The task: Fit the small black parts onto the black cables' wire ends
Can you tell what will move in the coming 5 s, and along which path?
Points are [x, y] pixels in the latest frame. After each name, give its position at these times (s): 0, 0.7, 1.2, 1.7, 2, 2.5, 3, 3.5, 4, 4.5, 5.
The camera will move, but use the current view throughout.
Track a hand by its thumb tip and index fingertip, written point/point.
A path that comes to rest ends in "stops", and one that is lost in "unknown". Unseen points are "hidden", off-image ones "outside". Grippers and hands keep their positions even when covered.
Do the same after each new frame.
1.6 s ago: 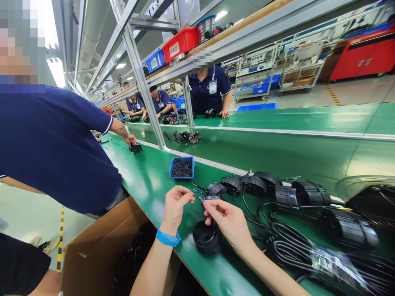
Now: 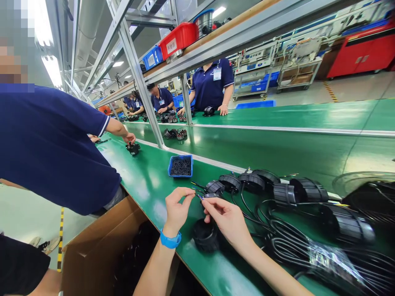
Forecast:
left hand: [193, 194]/[194, 194] [193, 199]/[197, 192] [193, 194]/[189, 184] [193, 194]/[191, 185] [193, 194]/[192, 186] [198, 196]/[199, 192] [195, 196]/[193, 181] [199, 193]/[199, 193] [179, 151]/[181, 149] [183, 167]/[185, 169] [183, 164]/[183, 167]
right hand: [201, 201]/[202, 206] [202, 202]/[200, 208] [201, 203]/[200, 208] [201, 202]/[200, 209] [200, 202]/[199, 210] [202, 200]/[199, 208] [201, 200]/[201, 215] [199, 201]/[200, 215] [199, 202]/[200, 213] [202, 200]/[202, 215] [204, 200]/[202, 211]

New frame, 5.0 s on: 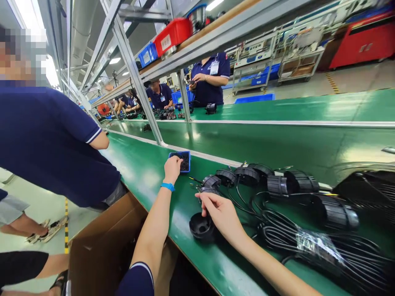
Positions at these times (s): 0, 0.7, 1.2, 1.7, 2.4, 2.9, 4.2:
black round housing with cable: [202, 227] [203, 225] [204, 226] [200, 226] [197, 226] outside [205, 280]
left hand: [181, 160]/[181, 163] [189, 190]/[187, 186] [189, 189]/[190, 183] [189, 189]/[192, 185] [199, 198]/[196, 207] [189, 186]/[186, 196] [192, 231]/[200, 234]
right hand: [200, 193]/[198, 204] [198, 195]/[196, 201] [198, 196]/[195, 203] [194, 197]/[196, 212] [192, 203]/[190, 214] outside [200, 295]/[193, 247]

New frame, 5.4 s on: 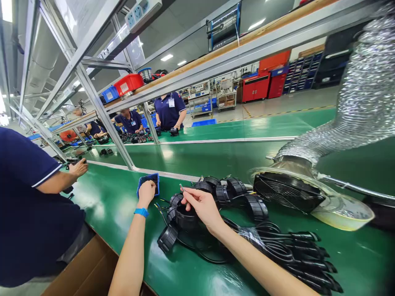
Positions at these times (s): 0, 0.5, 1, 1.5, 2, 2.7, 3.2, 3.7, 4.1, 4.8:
black round housing with cable: [187, 217] [192, 210] stops
left hand: [155, 186]/[156, 186] [155, 185]/[157, 183] [152, 184]/[155, 182] [153, 183]/[155, 182] [173, 182]/[174, 182] [179, 185]/[179, 187] [180, 186]/[179, 189] [184, 190]/[183, 191] [180, 186]/[181, 188] [180, 186]/[182, 190]
right hand: [183, 191]/[179, 189] [188, 186]/[185, 193] [184, 190]/[183, 192] [183, 190]/[184, 195] stops

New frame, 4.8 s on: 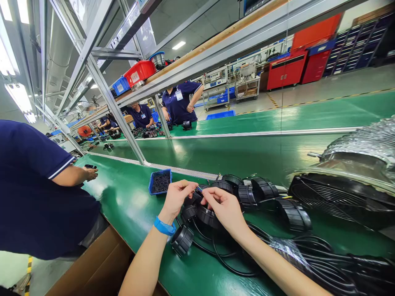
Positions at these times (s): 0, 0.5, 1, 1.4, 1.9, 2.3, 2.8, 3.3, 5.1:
left hand: [196, 185]/[198, 189] [193, 184]/[197, 187] [191, 180]/[191, 175] [191, 182]/[192, 176] [194, 183]/[197, 179] [198, 188]/[198, 185] [201, 190]/[198, 179] [202, 192]/[199, 180] unknown
right hand: [201, 190]/[201, 197] [200, 190]/[200, 197] [198, 193]/[198, 199] [198, 192]/[197, 199] [198, 192]/[198, 199] [200, 194]/[198, 191] [200, 195]/[200, 186] [199, 195]/[201, 187] unknown

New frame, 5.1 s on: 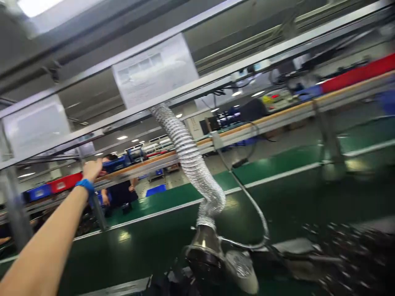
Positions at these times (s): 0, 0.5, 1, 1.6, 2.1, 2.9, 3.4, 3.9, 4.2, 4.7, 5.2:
bundle of black cables with round housings: [170, 286] [170, 286] [170, 286] outside outside outside outside outside outside outside outside

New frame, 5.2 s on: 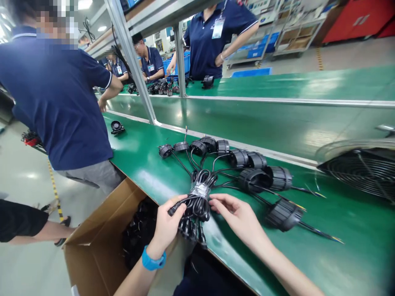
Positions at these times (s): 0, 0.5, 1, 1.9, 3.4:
bundle of black cables with round housings: [200, 192] [197, 187] [192, 182] [205, 180] [208, 195]
left hand: [186, 202]/[187, 196] [180, 196]/[180, 192] [174, 191]/[173, 187] [189, 195]/[190, 188] [269, 258]/[259, 259]
right hand: [211, 200]/[209, 199] [219, 193]/[214, 193] [206, 190]/[202, 195] [185, 207]/[182, 221] [244, 244]/[230, 213]

